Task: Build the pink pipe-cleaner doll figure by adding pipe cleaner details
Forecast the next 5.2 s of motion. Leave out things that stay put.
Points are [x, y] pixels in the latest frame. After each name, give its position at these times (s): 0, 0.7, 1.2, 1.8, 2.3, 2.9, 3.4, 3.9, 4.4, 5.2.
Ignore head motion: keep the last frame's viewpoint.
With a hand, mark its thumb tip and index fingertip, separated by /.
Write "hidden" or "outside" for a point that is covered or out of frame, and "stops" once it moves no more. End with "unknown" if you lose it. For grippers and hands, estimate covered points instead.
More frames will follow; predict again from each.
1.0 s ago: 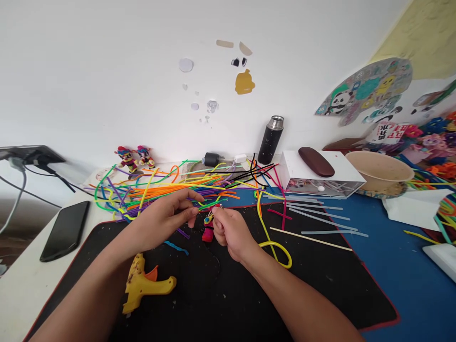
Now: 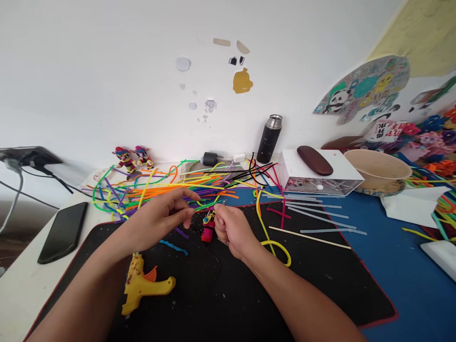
long green pipe cleaner: [197, 209] [200, 210] [197, 211] [199, 209] [194, 202] [194, 200] [197, 206] [198, 206] [201, 206] [202, 208]
pink lighter: hidden hidden hidden hidden [219, 210] [230, 197] [234, 196] [229, 199] hidden hidden
left hand: [197, 208]/[198, 202] [200, 209]/[202, 203] [198, 212]/[201, 203] [198, 210]/[201, 201] [195, 202]/[194, 197] [193, 201]/[193, 198] [195, 205]/[197, 201] [195, 204]/[196, 206] [199, 207]/[199, 209] [204, 208]/[203, 212]
right hand: [211, 205]/[222, 221] [203, 211]/[216, 227] [204, 210]/[217, 227] [204, 209]/[217, 227] [196, 216]/[210, 228] [221, 193]/[220, 206] [220, 195]/[225, 202] [219, 195]/[215, 205] [212, 201]/[215, 223] [203, 208]/[214, 230]

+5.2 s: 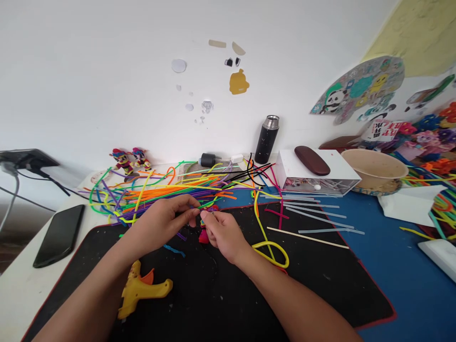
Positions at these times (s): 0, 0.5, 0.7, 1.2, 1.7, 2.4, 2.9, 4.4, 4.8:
left hand: [201, 209]/[200, 214] [203, 212]/[203, 218] [204, 212]/[204, 218] [206, 215]/[200, 225] [206, 212]/[198, 223] [200, 213]/[199, 216] [200, 215]/[201, 216] [198, 213]/[194, 216] [194, 213]/[192, 216]
right hand: [200, 210]/[211, 231] [200, 212]/[211, 229] [199, 213]/[212, 230] [201, 213]/[214, 227] [203, 213]/[213, 228] [201, 211]/[213, 227] [200, 216]/[212, 228] [205, 207]/[216, 223] [209, 203]/[219, 220]

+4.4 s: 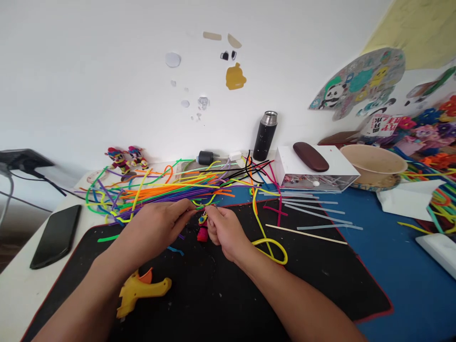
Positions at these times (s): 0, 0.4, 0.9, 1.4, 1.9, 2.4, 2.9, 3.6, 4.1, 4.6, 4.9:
long green pipe cleaner: [198, 208] [195, 208] [186, 200] [188, 202] [189, 203] [190, 203] [195, 205] [197, 207] [198, 208] [189, 197] [179, 193]
left hand: [195, 212]/[192, 214] [191, 211]/[190, 214] [184, 201]/[181, 208] [186, 203]/[182, 212] [186, 205]/[184, 211] [186, 205]/[185, 213] [192, 207]/[192, 212] [194, 207]/[193, 212] [195, 209]/[195, 211] [186, 200]/[182, 207] [173, 197]/[176, 201]
right hand: [202, 205]/[214, 221] [206, 201]/[217, 219] [217, 189]/[215, 207] [219, 196]/[230, 211] [223, 203]/[227, 201] [220, 193]/[218, 196] [214, 203]/[211, 201] [219, 194]/[217, 198] [215, 198]/[214, 202] [217, 193]/[218, 197] [212, 194]/[212, 199]

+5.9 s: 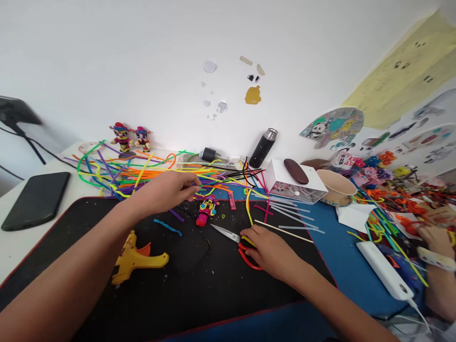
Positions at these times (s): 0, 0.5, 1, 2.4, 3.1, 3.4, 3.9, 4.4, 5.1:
red and yellow handled scissors: [239, 239] [240, 242] [235, 256] [215, 221] [215, 223] [215, 230] [234, 228] [250, 232] [248, 244]
long green pipe cleaner: [201, 186] [200, 184] [201, 184] [209, 195] [207, 200] [95, 241] [115, 212] [141, 197] [132, 198]
left hand: [197, 189]/[195, 194] [196, 186]/[194, 192] [196, 186]/[192, 194] [203, 198]/[197, 208] [202, 203]/[195, 211] [203, 208]/[196, 217] [193, 188]/[193, 193] [206, 196]/[207, 201] [205, 197]/[207, 200]
right hand: [249, 252]/[241, 239] [250, 254]/[241, 243] [243, 259]/[234, 254] [211, 218]/[203, 220] [207, 221]/[203, 228] [206, 226]/[205, 236] [226, 225]/[224, 233] [248, 239]/[247, 230] [228, 210]/[226, 217]

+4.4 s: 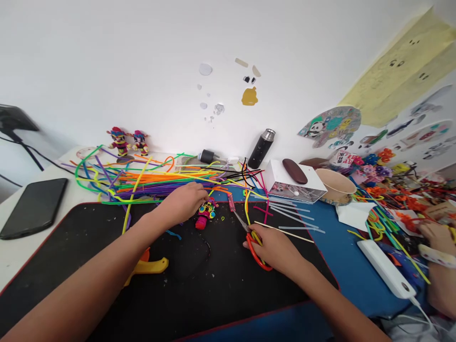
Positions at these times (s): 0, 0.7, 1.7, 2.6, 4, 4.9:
red and yellow handled scissors: [250, 234] [246, 248] stops
left hand: [205, 199]/[206, 203] [203, 200]/[205, 203] [209, 203]/[208, 206] [210, 202]/[208, 207] [214, 200]/[213, 204] [222, 217]/[223, 221]
right hand: [247, 241]/[247, 232] [227, 212]/[225, 219] [231, 185]/[225, 189] [230, 186]/[224, 190] unknown

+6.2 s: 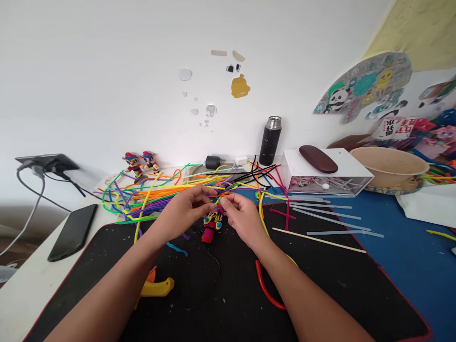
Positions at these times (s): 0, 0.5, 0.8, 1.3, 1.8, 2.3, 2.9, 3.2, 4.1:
left hand: [217, 206]/[216, 197] [217, 208]/[217, 206] [215, 205]/[214, 205] [219, 208]/[214, 206] [216, 205]/[211, 204] [215, 204]/[212, 205] [216, 203]/[212, 203] [217, 203]/[213, 203] [220, 205]/[215, 207]

